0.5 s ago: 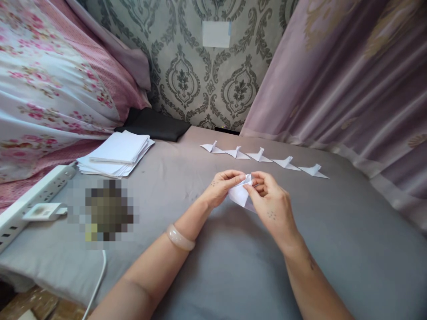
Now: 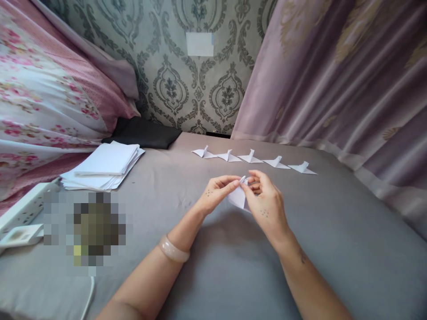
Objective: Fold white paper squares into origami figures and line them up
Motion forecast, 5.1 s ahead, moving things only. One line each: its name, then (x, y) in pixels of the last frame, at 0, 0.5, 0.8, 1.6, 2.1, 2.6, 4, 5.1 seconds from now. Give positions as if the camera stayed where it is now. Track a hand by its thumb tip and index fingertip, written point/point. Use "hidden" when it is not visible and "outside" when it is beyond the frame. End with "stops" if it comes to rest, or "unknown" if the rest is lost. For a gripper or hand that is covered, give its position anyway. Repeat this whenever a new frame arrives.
white folded origami paper: (239, 195) (242, 195) (238, 186) (231, 178) (237, 186) (239, 188) (261, 201) (256, 190)
left hand: (240, 183)/(243, 181) (245, 187)/(250, 181) (236, 179)/(238, 174) (222, 167)/(225, 164) (235, 176)/(237, 173) (239, 181)/(238, 181) (261, 193)/(263, 189) (257, 180)/(256, 181)
right hand: (244, 183)/(248, 172) (247, 182)/(251, 171) (243, 183)/(246, 176) (247, 192)/(244, 182) (240, 190)/(244, 186) (242, 192)/(244, 191) (268, 198)/(269, 197) (266, 180)/(261, 176)

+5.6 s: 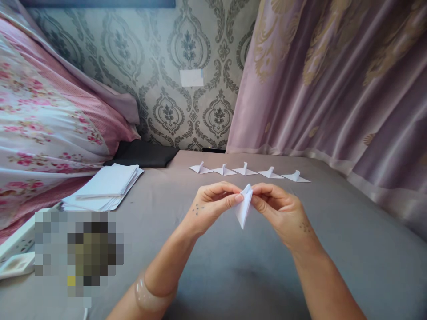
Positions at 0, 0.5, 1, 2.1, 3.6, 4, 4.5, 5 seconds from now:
white folded origami paper: (244, 204) (245, 203) (240, 198) (247, 195) (240, 190) (241, 191) stops
left hand: (244, 197)/(244, 197) (249, 206)/(248, 190) (245, 194)/(244, 189) (215, 174)/(231, 176) (240, 189)/(238, 189) (243, 192)/(240, 190) (239, 190)/(238, 190) (238, 187)/(238, 192)
right hand: (250, 199)/(248, 194) (251, 194)/(252, 192) (246, 197)/(247, 193) (253, 189)/(253, 187) (246, 195)/(243, 199) (245, 195)/(242, 197) (249, 188)/(241, 197) (243, 195)/(242, 200)

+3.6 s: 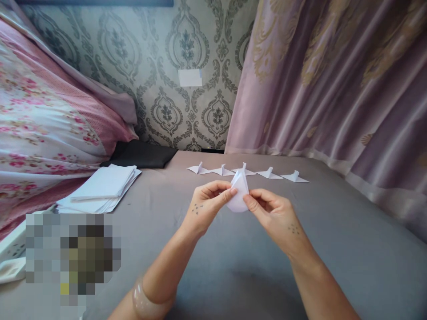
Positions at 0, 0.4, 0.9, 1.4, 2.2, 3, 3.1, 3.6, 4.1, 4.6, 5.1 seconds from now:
white folded origami paper: (239, 192) (240, 193) (237, 196) (238, 195) (242, 188) (233, 193) (230, 189) (233, 195) (235, 189) (247, 199) (238, 208)
left hand: (239, 191)/(237, 191) (242, 194)/(239, 191) (238, 191)/(237, 192) (237, 188)/(237, 193) (238, 192)/(234, 196) (240, 193)/(241, 194) (237, 188)/(238, 189) (243, 196)/(243, 192) (238, 188)/(236, 185) (246, 206)/(245, 201) (241, 195)/(238, 199)
right hand: (245, 197)/(242, 200) (244, 197)/(241, 198) (248, 190)/(241, 198) (243, 196)/(241, 201) (248, 193)/(249, 195) (244, 198)/(251, 190) (242, 200)/(246, 188) (246, 197)/(243, 198) (246, 195)/(242, 191) (257, 196)/(253, 201) (242, 198)/(240, 200)

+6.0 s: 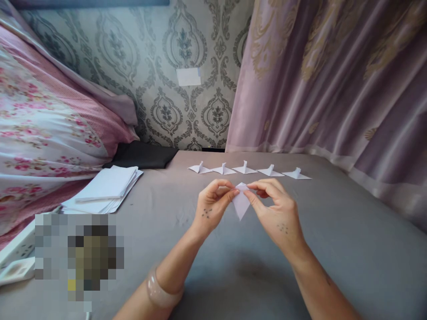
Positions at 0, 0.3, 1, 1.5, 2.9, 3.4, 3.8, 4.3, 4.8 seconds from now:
white folded origami paper: (241, 200) (241, 205) (239, 201) (238, 195) (240, 213) (227, 201) (232, 214) (226, 199) (224, 199)
left hand: (241, 192)/(232, 191) (241, 194)/(235, 193) (238, 191)/(231, 191) (237, 191)/(230, 192) (239, 197)/(236, 206) (230, 194)/(229, 204) (239, 211)/(235, 215) (230, 195)/(228, 202) (227, 190)/(230, 194)
right hand: (248, 191)/(248, 189) (244, 194)/(245, 193) (238, 193)/(238, 192) (240, 193)/(238, 194) (237, 200)/(238, 204) (234, 202)/(234, 205) (233, 203)/(235, 198) (228, 202)/(229, 205) (229, 202)/(230, 206)

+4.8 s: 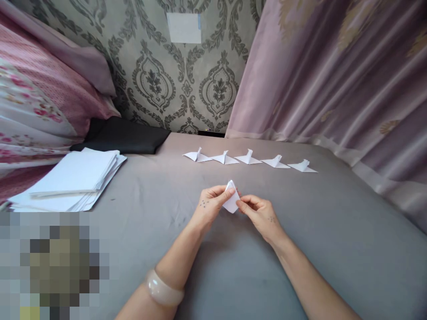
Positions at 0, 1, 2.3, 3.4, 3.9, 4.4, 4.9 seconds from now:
white folded origami paper: (231, 197) (234, 202) (235, 204) (234, 202) (235, 202) (235, 202) (235, 208)
left hand: (237, 189)/(238, 192) (225, 189)/(224, 193) (224, 207)/(228, 209) (227, 212)/(227, 215) (227, 207)/(227, 209) (226, 210)/(227, 215) (230, 209)/(227, 216)
right hand: (237, 202)/(236, 205) (239, 206)/(239, 210) (242, 208)/(241, 210) (245, 212)/(239, 211) (241, 207)/(240, 208) (246, 209)/(238, 210) (247, 213)/(240, 215)

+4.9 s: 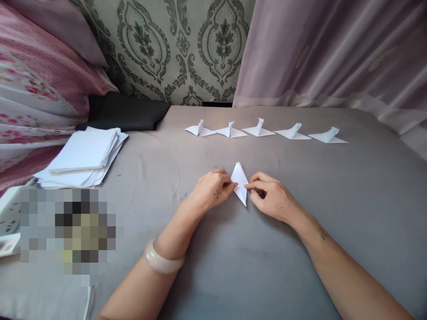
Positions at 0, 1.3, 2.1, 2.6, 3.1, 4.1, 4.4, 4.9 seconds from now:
left hand: (234, 185)/(230, 192) (237, 184)/(233, 178) (231, 185)/(235, 188) stops
right hand: (252, 190)/(245, 191) (245, 184)/(246, 177) (255, 188)/(244, 188) (253, 196)/(245, 189) (248, 199)/(245, 189) (252, 197)/(247, 187) (251, 191)/(247, 188) (253, 191)/(246, 190)

